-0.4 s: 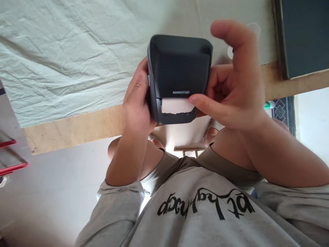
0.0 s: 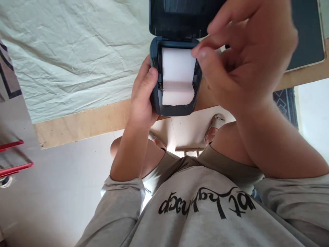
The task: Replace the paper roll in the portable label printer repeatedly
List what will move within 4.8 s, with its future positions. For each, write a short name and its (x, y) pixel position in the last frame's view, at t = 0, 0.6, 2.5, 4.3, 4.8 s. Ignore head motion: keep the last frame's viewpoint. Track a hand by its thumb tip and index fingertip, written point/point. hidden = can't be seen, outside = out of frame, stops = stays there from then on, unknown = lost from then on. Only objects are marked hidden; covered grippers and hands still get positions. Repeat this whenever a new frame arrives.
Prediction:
thin paper roll with wide black core: (178, 69) (181, 74) (260, 35) (278, 30) (278, 30)
thick paper roll with narrow core: (222, 48) (222, 48) (222, 48) (222, 61) (241, 41)
left hand: (149, 64)/(170, 53) (154, 62)/(178, 60) (157, 64)/(174, 58) (155, 67)/(169, 58) (162, 69)/(179, 60)

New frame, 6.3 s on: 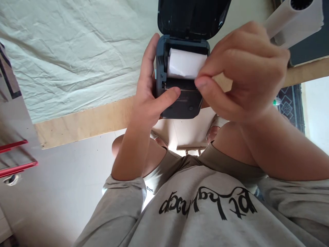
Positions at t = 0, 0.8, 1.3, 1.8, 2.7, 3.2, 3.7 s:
black portable label printer: (182, 78) (186, 79) (184, 79) (184, 80) (183, 72) (179, 55) (182, 76)
thick paper roll with narrow core: (186, 64) (188, 72) (184, 80) (186, 82) (179, 97) (180, 98) (180, 100)
left hand: (181, 107)/(164, 33) (177, 100)/(170, 41) (158, 84)/(170, 41) (181, 100)/(170, 42) unknown
right hand: (195, 95)/(199, 80) (190, 80)/(185, 63) (198, 94)/(191, 78) unknown

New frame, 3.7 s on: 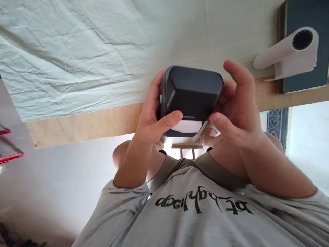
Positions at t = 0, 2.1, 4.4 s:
thick paper roll with narrow core: (187, 126) (192, 95) (225, 78)
left hand: (178, 117)/(171, 70) (169, 94)/(179, 80) (171, 91)/(181, 83)
right hand: (206, 122)/(226, 64) (246, 68)/(244, 15) unknown

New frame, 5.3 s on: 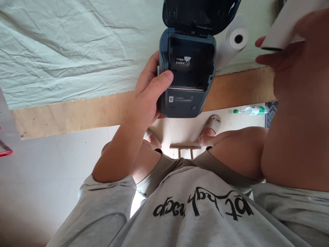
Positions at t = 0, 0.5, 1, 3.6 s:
thin paper roll with wide black core: hidden hidden (200, 55) (185, 107)
left hand: (172, 65)/(181, 59) (172, 64)/(178, 55) (175, 66)/(183, 53) (172, 60)/(188, 64)

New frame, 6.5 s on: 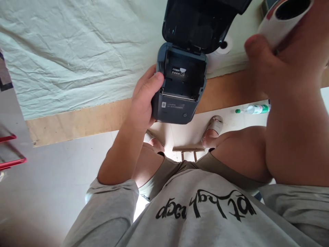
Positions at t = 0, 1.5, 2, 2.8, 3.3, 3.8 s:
thick paper roll with narrow core: (221, 50) (219, 69) (223, 71) (202, 70) (183, 84) (184, 91)
left hand: (160, 67)/(180, 67) (157, 69)/(174, 72) (162, 67)/(175, 75) (171, 76)/(177, 69) (168, 78)/(175, 61) (180, 100)/(175, 52)

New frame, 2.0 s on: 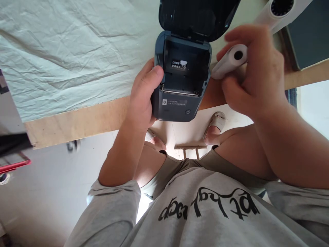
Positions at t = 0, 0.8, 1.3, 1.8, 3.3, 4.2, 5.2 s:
black portable label printer: (181, 77) (181, 78) (181, 79) (185, 79) (181, 84) stops
thick paper roll with narrow core: (230, 61) (209, 56) (186, 76) (187, 84) (185, 107) (181, 103) (183, 79)
left hand: (161, 57)/(176, 67) (172, 67)/(178, 60) (169, 70)/(175, 50) (182, 95)/(175, 40) (147, 66)/(178, 63) (155, 67)/(169, 65) (155, 63)/(174, 62)
right hand: (229, 81)/(223, 43) (204, 86)/(209, 23) (200, 88)/(195, 76) (226, 63)/outside (202, 80)/(199, 41) (192, 102)/(193, 39) (190, 81)/(190, 72)

